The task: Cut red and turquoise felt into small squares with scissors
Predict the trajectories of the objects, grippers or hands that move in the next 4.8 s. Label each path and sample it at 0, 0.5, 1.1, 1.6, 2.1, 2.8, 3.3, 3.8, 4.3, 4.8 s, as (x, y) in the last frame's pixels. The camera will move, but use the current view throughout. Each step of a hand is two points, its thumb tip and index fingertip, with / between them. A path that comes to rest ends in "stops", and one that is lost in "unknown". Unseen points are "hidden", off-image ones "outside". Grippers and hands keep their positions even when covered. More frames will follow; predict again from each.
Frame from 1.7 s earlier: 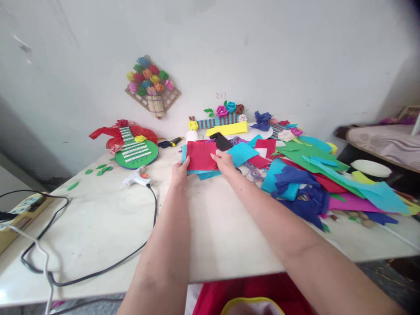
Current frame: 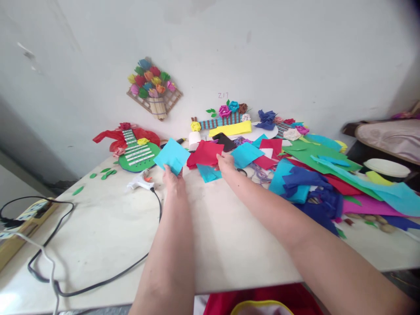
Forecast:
red felt square: (208, 153) (196, 152) (207, 153) stops
turquoise felt square: (172, 157) (173, 156) (184, 155) (190, 160) (189, 159) (190, 154) (194, 158) stops
turquoise felt square: (210, 172) (210, 172) (210, 172) (210, 172) (211, 171) (202, 176) (209, 173) stops
black-handled scissors: (241, 171) (241, 171) (241, 171) (241, 171) (241, 171) (241, 171) (235, 172) (237, 174) (245, 170) (252, 168)
left hand: (164, 161)/(165, 159) (165, 163)/(165, 159) (175, 158)/(177, 157) (183, 157)/(186, 157) (183, 156)/(186, 156) (180, 156)/(184, 151) (186, 158)/(189, 155) stops
right hand: (216, 155)/(214, 156) (201, 151)/(200, 154) (204, 150)/(203, 155) (211, 173)/(215, 171) (209, 175)/(215, 175) (197, 178)/(199, 179) (232, 165)/(233, 162) (230, 167)/(231, 163) (238, 160)/(238, 158) (215, 169)/(213, 169)

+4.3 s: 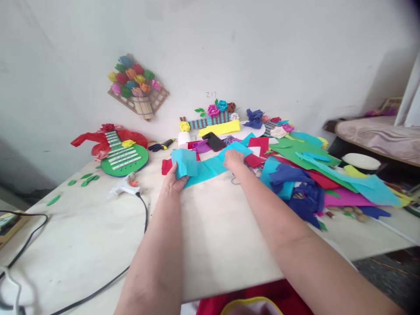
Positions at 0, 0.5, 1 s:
right hand: (228, 160)/(227, 157) (205, 170)/(203, 170) (207, 172)/(203, 173)

